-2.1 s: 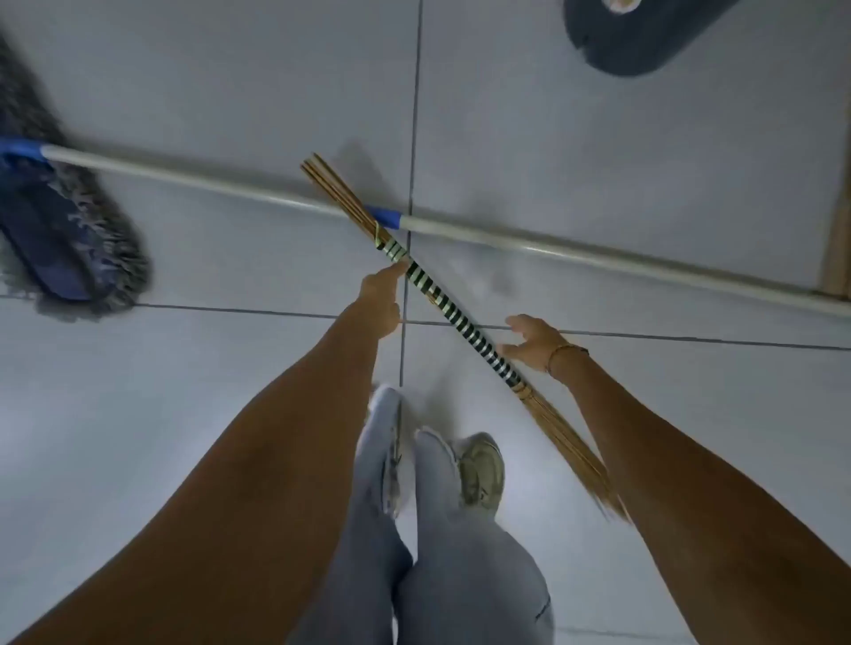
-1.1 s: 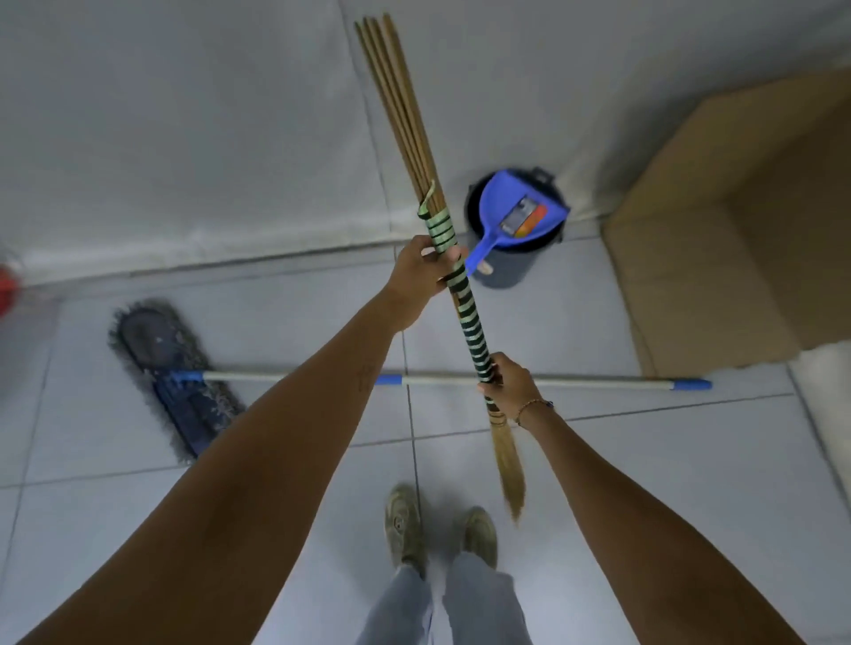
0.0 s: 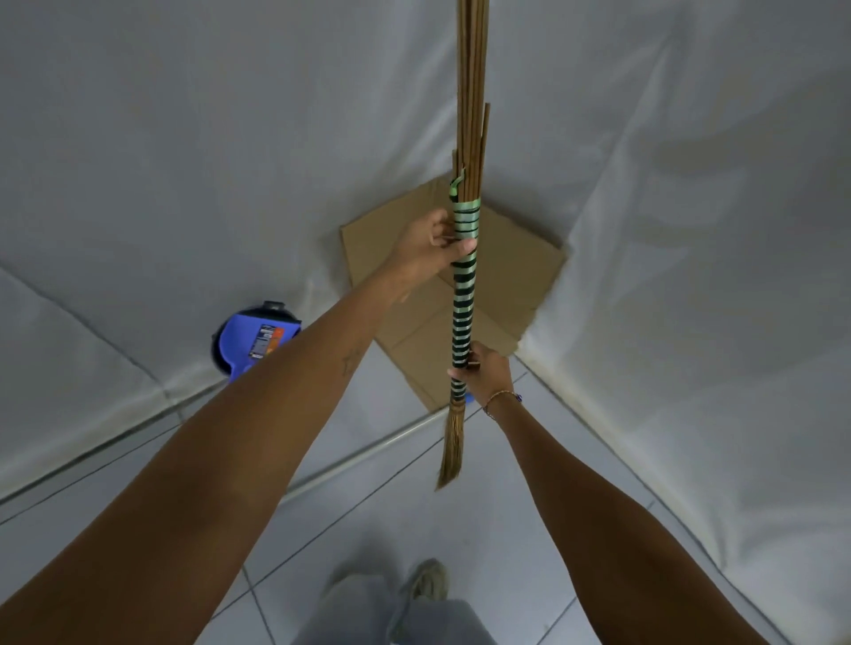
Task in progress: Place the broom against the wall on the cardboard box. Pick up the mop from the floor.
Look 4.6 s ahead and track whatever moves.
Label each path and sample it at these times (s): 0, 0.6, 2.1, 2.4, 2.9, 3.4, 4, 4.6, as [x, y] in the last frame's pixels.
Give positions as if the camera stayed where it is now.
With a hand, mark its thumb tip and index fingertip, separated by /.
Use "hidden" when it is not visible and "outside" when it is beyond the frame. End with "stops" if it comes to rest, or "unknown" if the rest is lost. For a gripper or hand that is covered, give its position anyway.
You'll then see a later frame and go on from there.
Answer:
straw broom with striped handle: [463, 313] [503, 229] [432, 247] [432, 246] [436, 244] [441, 284] stops
left hand: [473, 247]/[466, 228] [529, 145]/[518, 134] [444, 171]/[438, 168] [442, 171]/[435, 167] [421, 191]/[420, 195] [365, 263]/[370, 270] [303, 435]/[278, 437] [174, 486]/[159, 484]
right hand: [448, 373]/[457, 359] [500, 257]/[503, 248] [438, 226]/[440, 227] [437, 225]/[440, 227] [442, 215]/[441, 219] [413, 246]/[426, 247] [336, 369]/[338, 378] [236, 434]/[248, 444]

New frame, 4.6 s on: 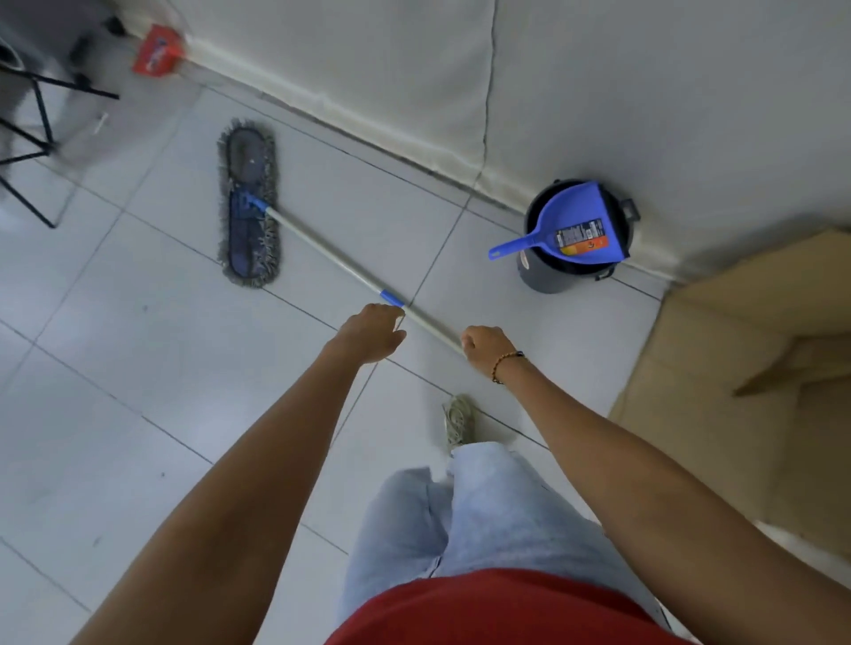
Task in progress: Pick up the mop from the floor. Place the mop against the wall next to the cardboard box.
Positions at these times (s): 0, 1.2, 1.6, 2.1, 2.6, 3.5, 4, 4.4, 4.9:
flat dust mop with white pole: [392, 299] [392, 299] [397, 300] [375, 255] [350, 159] [349, 136] [371, 166] [516, 247] outside
left hand: [401, 331]/[399, 308] [408, 306]/[418, 297] [403, 314]/[409, 309] [386, 267]/[384, 260] [373, 180]/[375, 165] [404, 142]/[410, 132] [441, 158]/[457, 143] [568, 233]/[578, 223] outside
right hand: [472, 338]/[469, 351] [477, 374]/[475, 377] [475, 357]/[475, 357] [469, 294]/[476, 295] [429, 7]/outside outside outside outside outside

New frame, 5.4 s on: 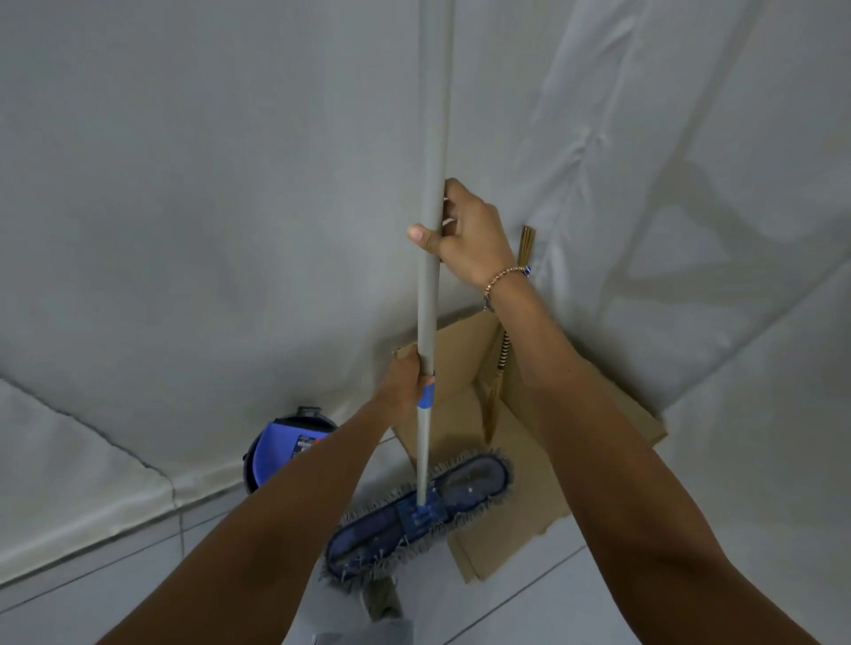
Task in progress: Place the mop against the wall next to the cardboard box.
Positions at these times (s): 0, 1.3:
flat dust mop with white pole: [425, 394] [469, 284]
left hand: [419, 372]/[430, 375] [463, 290]/[456, 285]
right hand: [411, 231]/[426, 207] [463, 172]/[469, 160]

